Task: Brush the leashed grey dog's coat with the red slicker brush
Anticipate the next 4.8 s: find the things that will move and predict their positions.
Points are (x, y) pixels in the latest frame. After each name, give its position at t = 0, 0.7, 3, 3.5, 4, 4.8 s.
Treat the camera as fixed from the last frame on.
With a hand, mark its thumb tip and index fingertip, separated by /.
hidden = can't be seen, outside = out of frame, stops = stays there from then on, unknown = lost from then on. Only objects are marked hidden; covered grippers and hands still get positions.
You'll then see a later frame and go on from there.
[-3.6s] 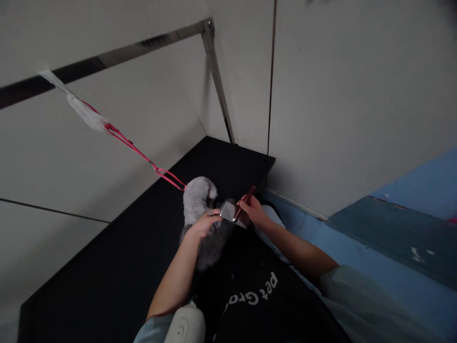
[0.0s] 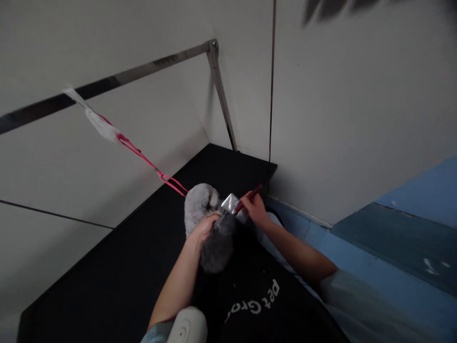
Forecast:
red-handled slicker brush: (239, 205) (240, 206) (249, 206) (235, 222) (247, 202) (227, 212)
left hand: (222, 218)/(222, 215) (223, 217)/(225, 214) (221, 211)/(227, 213) (228, 220)/(219, 212) (222, 233)/(224, 224) (197, 250)/(202, 250)
right hand: (244, 195)/(246, 196) (244, 198)/(247, 198) (245, 202)/(249, 202) (240, 206)/(244, 207) (242, 196)/(245, 197) (226, 207)/(231, 209)

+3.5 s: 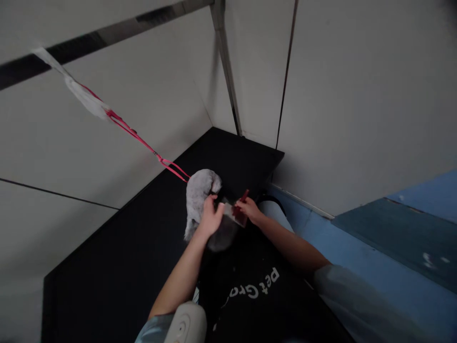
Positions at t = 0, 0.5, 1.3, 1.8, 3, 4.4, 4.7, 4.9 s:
red-handled slicker brush: (238, 211) (252, 191) (230, 200) (217, 213) (210, 186) (193, 216) (192, 208) (210, 187)
small grey dog: (206, 207) (209, 206) (206, 208) (203, 207) (204, 209) (199, 200) stops
left hand: (231, 208)/(222, 200) (224, 221)/(227, 212) (200, 236)/(204, 236) (197, 238)/(201, 239) (197, 237)/(200, 237) (181, 227)/(177, 210) unknown
right hand: (244, 195)/(248, 196) (247, 185)/(249, 186) (229, 196)/(234, 198) (220, 196)/(224, 198) (208, 177)/(212, 176) (195, 214)/(199, 216) (197, 198)/(199, 197) (203, 194)/(206, 193)

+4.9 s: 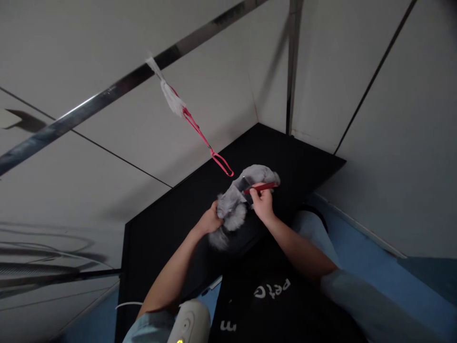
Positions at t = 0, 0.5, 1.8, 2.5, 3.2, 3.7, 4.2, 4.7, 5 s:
red-handled slicker brush: (252, 188) (238, 203) (243, 195) (249, 182) (246, 179) (239, 187) (239, 187) (245, 177) (240, 184)
left hand: (220, 221)/(222, 204) (222, 221)/(226, 205) (222, 223)/(230, 210) (224, 223)/(230, 209) (224, 223)/(231, 210) (225, 221)/(231, 207) (225, 222)/(231, 210) (225, 222)/(233, 209) (225, 220)/(233, 206)
right hand: (245, 193)/(246, 193) (243, 197)/(244, 195) (242, 193)/(244, 193) (244, 187)/(246, 186) (243, 182)/(244, 181) (236, 187)/(239, 188) (238, 185)/(240, 185) stops

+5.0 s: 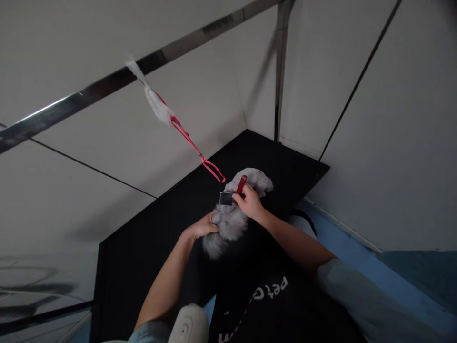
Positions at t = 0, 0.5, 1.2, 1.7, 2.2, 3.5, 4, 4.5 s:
red-handled slicker brush: (233, 194) (238, 190) (240, 193) (240, 190) (232, 204) (237, 191) (240, 188) (240, 195)

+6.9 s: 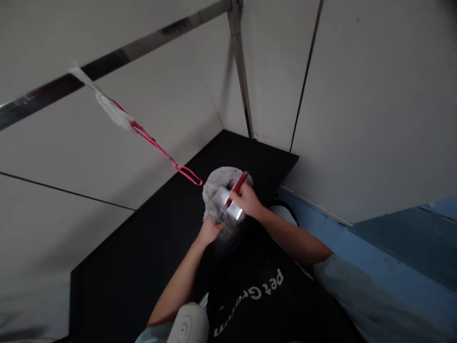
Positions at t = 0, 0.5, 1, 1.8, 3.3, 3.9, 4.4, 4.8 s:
red-handled slicker brush: (232, 199) (245, 192) (236, 207) (234, 207) (239, 202) (236, 186) (239, 180) (233, 193)
left hand: (228, 224)/(226, 213) (234, 221)/(227, 211) (224, 216)/(226, 219) (218, 208)/(223, 218) (222, 203)/(225, 206) (225, 208)/(226, 209) (227, 210)/(225, 212) (222, 207)/(222, 210)
right hand: (231, 191)/(234, 189) (239, 193)/(241, 192) (239, 195)/(241, 193) (237, 196)/(239, 195) (247, 186)/(250, 185) (239, 176)/(241, 175) (234, 177)/(237, 177) (235, 184)/(237, 181)

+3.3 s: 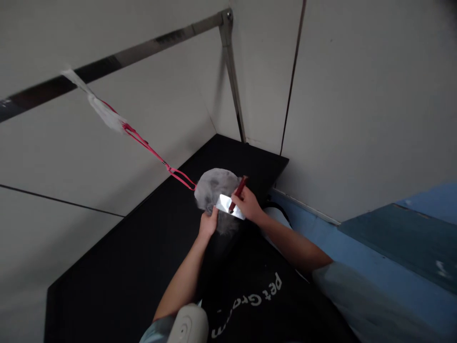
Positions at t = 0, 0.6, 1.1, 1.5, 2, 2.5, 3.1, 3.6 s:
red-handled slicker brush: (233, 203) (231, 188) (233, 182) (228, 195) (243, 184) (234, 195) (240, 186) (231, 202)
left hand: (216, 206)/(219, 209) (220, 210)/(220, 211) (222, 212)/(219, 214) (217, 209)/(217, 212) (220, 211)/(219, 211) (226, 214)/(222, 211) (227, 210)/(222, 219) (229, 212)/(225, 211)
right hand: (241, 187)/(244, 187) (233, 178)/(235, 177) (229, 179)/(231, 179) (229, 186)/(232, 183) (237, 183)/(239, 182) (232, 190)/(234, 188) (236, 186)/(237, 184) (230, 192)/(231, 190)

